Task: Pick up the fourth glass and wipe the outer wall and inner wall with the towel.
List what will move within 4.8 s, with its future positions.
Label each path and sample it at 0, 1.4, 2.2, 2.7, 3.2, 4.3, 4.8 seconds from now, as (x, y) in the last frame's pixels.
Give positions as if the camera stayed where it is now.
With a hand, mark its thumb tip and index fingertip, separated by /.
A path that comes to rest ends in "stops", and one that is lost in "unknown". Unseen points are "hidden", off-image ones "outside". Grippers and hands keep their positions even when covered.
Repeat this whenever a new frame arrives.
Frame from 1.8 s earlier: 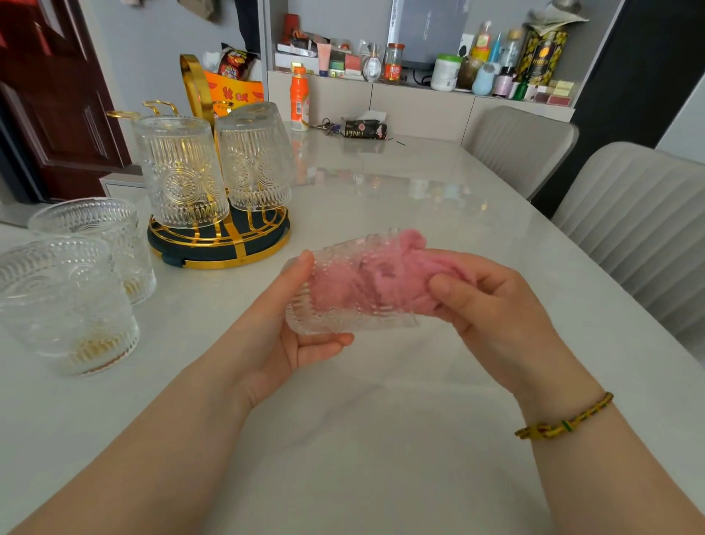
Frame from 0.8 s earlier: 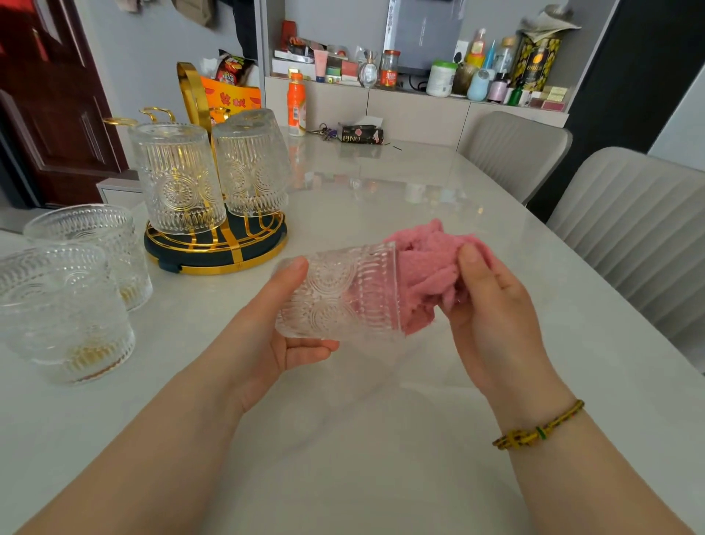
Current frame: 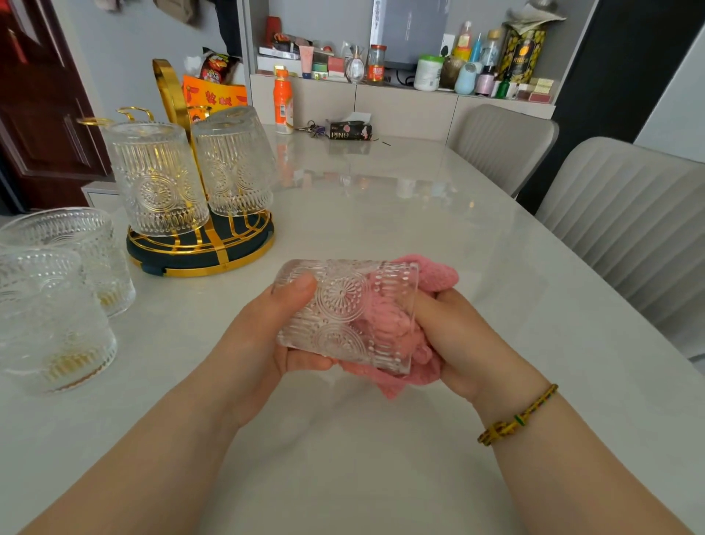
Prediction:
clear embossed glass: (347, 313) (337, 312) (330, 317) (328, 309) (331, 312) (339, 313) (337, 298)
pink towel: (403, 328) (376, 336) (395, 309) (373, 341) (380, 328) (396, 308) (379, 339)
left hand: (326, 285)/(351, 281) (288, 250)/(308, 253) (282, 250)/(359, 278) (283, 253)/(324, 260) (291, 252)/(314, 250) (287, 251)/(336, 272) (284, 242)/(337, 260)
right hand: (370, 285)/(364, 292) (359, 284)/(343, 293) (362, 285)/(366, 277) (360, 285)/(353, 295) (356, 287)/(348, 288) (366, 285)/(367, 289) (371, 276)/(362, 289)

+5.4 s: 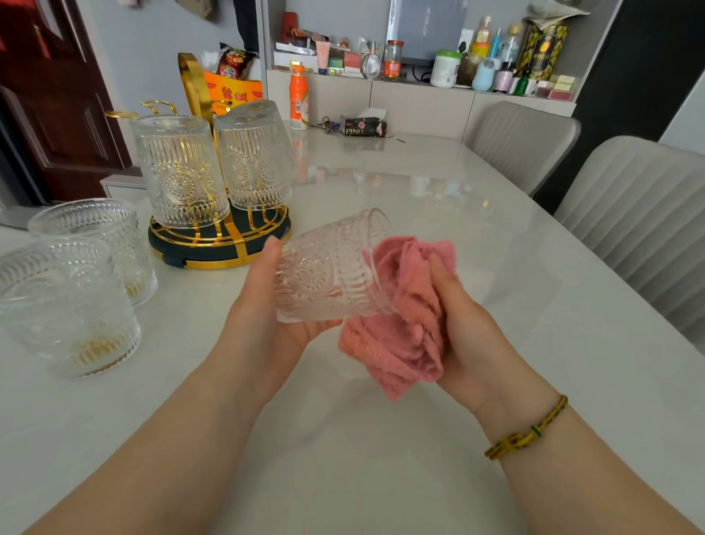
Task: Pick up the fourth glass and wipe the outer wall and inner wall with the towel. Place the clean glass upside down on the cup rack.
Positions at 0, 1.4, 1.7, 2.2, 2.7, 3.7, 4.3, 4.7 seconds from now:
clear embossed glass: (333, 271) (316, 246) (308, 248) (301, 247) (294, 241) (328, 257) (157, 134) outside
pink towel: (401, 317) (350, 350) (390, 336) (372, 341) (356, 332) (383, 323) (301, 273) (279, 301)
left hand: (282, 233)/(335, 236) (358, 278)/(345, 239) (370, 292)/(345, 250) (362, 282)/(334, 247) (339, 271)/(323, 240) (384, 310)/(324, 235) (166, 179)/(107, 128) (5, 49)/outside
right hand: (416, 254)/(375, 271) (343, 311)/(323, 290) (389, 292)/(383, 292) (370, 291)/(359, 276) (385, 281)/(349, 261) (397, 279)/(378, 264) (332, 232)/(310, 222) (305, 257)/(273, 252)

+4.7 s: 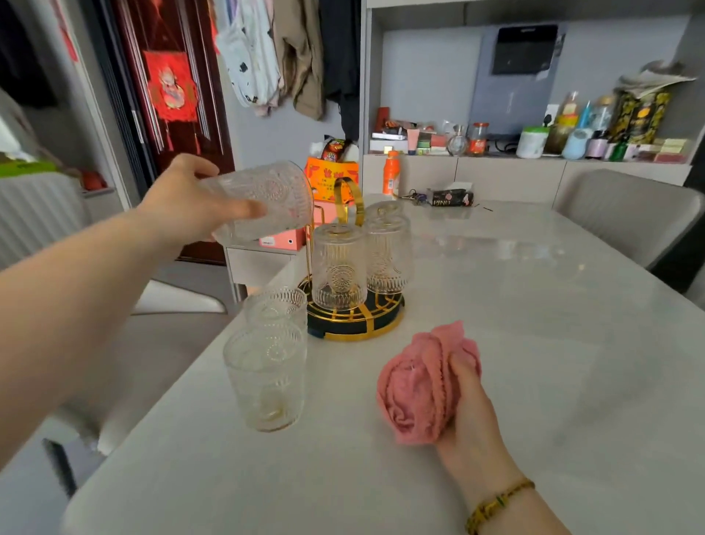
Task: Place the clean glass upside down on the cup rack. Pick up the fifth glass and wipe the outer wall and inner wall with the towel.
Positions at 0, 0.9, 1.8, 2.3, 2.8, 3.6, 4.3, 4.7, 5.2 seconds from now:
clear embossed glass: (261, 203) (297, 235) (295, 253) stops
clear embossed glass: (267, 378) (267, 378) (267, 378) (267, 378) (268, 373) (451, 354) (509, 392) (491, 383) (490, 384)
pink towel: (424, 384) (412, 383) (411, 382) (423, 390) (420, 400) (540, 396) (587, 397) (552, 410) (546, 408)
left hand: (269, 206)/(223, 170) (322, 224)/(295, 187) (288, 206)/(289, 198) (248, 364)/(228, 340) (300, 395)/(238, 361) (464, 356)/(441, 340) (518, 420)/(491, 377) (524, 402)/(485, 376) (522, 406)/(486, 373)
right hand: (444, 345)/(420, 340) (432, 348)/(403, 345) (433, 338)/(408, 339) (447, 341)/(417, 340) (434, 350)/(409, 353) (518, 379)/(535, 345) (566, 357)/(573, 347) (547, 394)/(535, 374) (539, 389)/(541, 384)

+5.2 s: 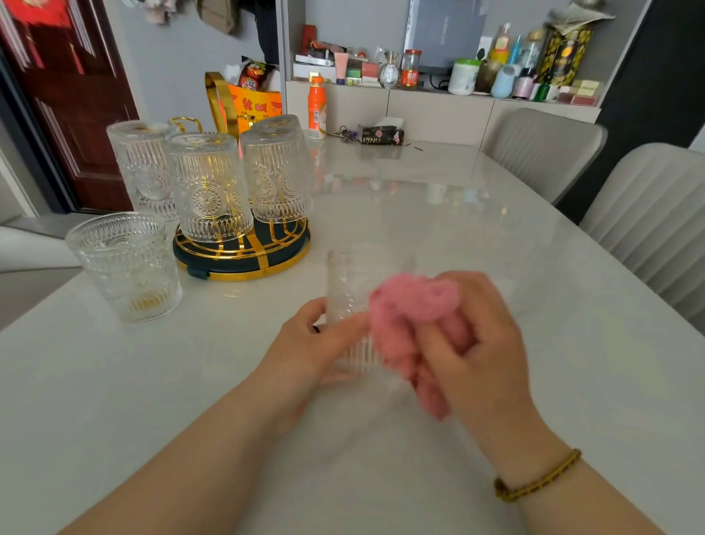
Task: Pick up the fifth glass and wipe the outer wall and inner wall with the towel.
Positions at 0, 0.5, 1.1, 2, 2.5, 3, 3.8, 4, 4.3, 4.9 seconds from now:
clear embossed glass: (369, 310) (370, 307) (373, 294) (376, 300) (368, 296) (374, 283) (369, 294) (392, 299) (367, 292) (370, 287)
pink towel: (415, 329) (415, 331) (431, 331) (431, 324) (421, 331) (422, 349) (435, 335) (455, 326) (411, 346) (423, 342)
left hand: (394, 329)/(372, 301) (382, 322)/(369, 297) (352, 286)/(367, 293) (385, 339)/(377, 309) (377, 329)/(381, 307) (356, 300)/(383, 288) (388, 354)/(380, 306) (412, 350)/(415, 325) (389, 311)/(380, 310) (392, 317)/(387, 310)
right hand: (410, 309)/(412, 303) (412, 313)/(417, 313) (411, 294)/(426, 281) (414, 299)/(428, 289) (408, 308)/(424, 294) (415, 292)/(415, 272) (414, 289)/(438, 277) (442, 274)/(449, 257) (397, 317)/(409, 299) (403, 307)/(421, 297)

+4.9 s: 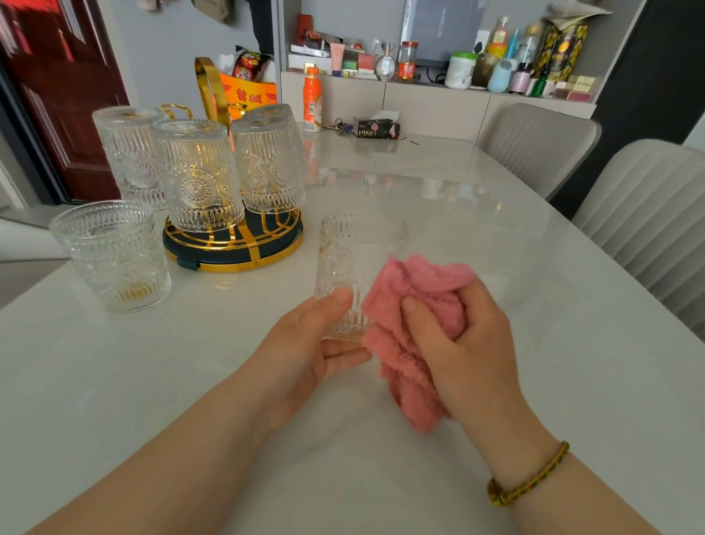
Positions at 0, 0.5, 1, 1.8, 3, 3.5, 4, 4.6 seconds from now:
clear embossed glass: (360, 277) (363, 276) (355, 284) (384, 294) (370, 272) (379, 293) (368, 286) (371, 288)
pink towel: (411, 331) (409, 348) (397, 337) (457, 296) (422, 325) (449, 296) (428, 309) (434, 305)
left hand: (381, 307)/(377, 301) (337, 281)/(368, 281) (357, 287)/(375, 298) (382, 318)/(386, 304) (335, 265)/(358, 276) (385, 337)/(382, 301) (386, 329)/(378, 302) (366, 322)/(383, 305)
right hand: (392, 297)/(409, 286) (406, 283)/(405, 273) (381, 304)/(395, 283) (445, 259)/(464, 258) (410, 280)/(423, 264) (435, 269)/(450, 257) (419, 283)/(436, 279) (425, 277)/(441, 271)

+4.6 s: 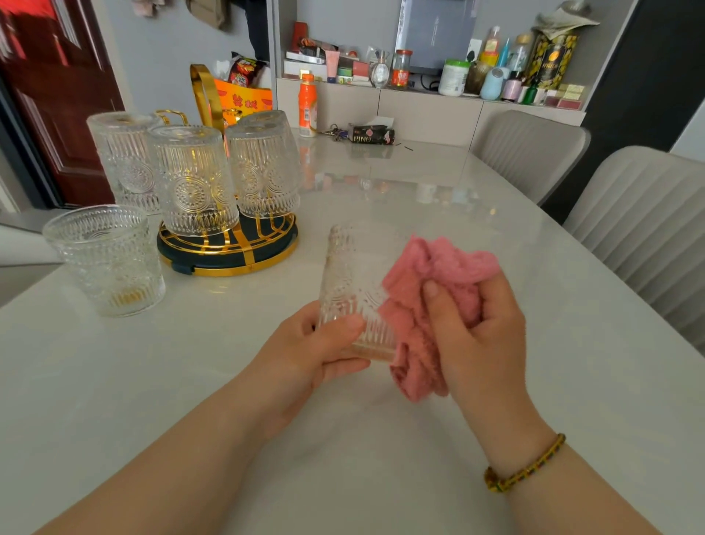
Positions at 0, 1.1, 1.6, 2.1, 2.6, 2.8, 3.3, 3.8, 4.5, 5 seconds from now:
clear embossed glass: (363, 291) (365, 281) (369, 296) (354, 286) (342, 274) (371, 287) (366, 278) (373, 296) (379, 293) (359, 280)
pink towel: (425, 308) (414, 326) (438, 306) (410, 318) (402, 330) (443, 294) (416, 317) (443, 297) (449, 296) (419, 325)
left hand: (358, 324)/(376, 308) (359, 288)/(363, 282) (392, 356)/(402, 314) (357, 321)/(375, 304) (351, 311)/(364, 295) (375, 329)/(400, 306) (336, 291)/(360, 292) (374, 344)/(368, 296) (378, 342)/(376, 296) (339, 301)/(374, 293)
right hand: (416, 281)/(432, 274) (408, 282)/(416, 271) (424, 270)/(441, 262) (402, 294)/(412, 287) (384, 299)/(401, 299) (424, 271)/(446, 274) (405, 283)/(417, 271) (432, 265)/(447, 257) (435, 263)/(448, 254) (403, 281)/(411, 265)

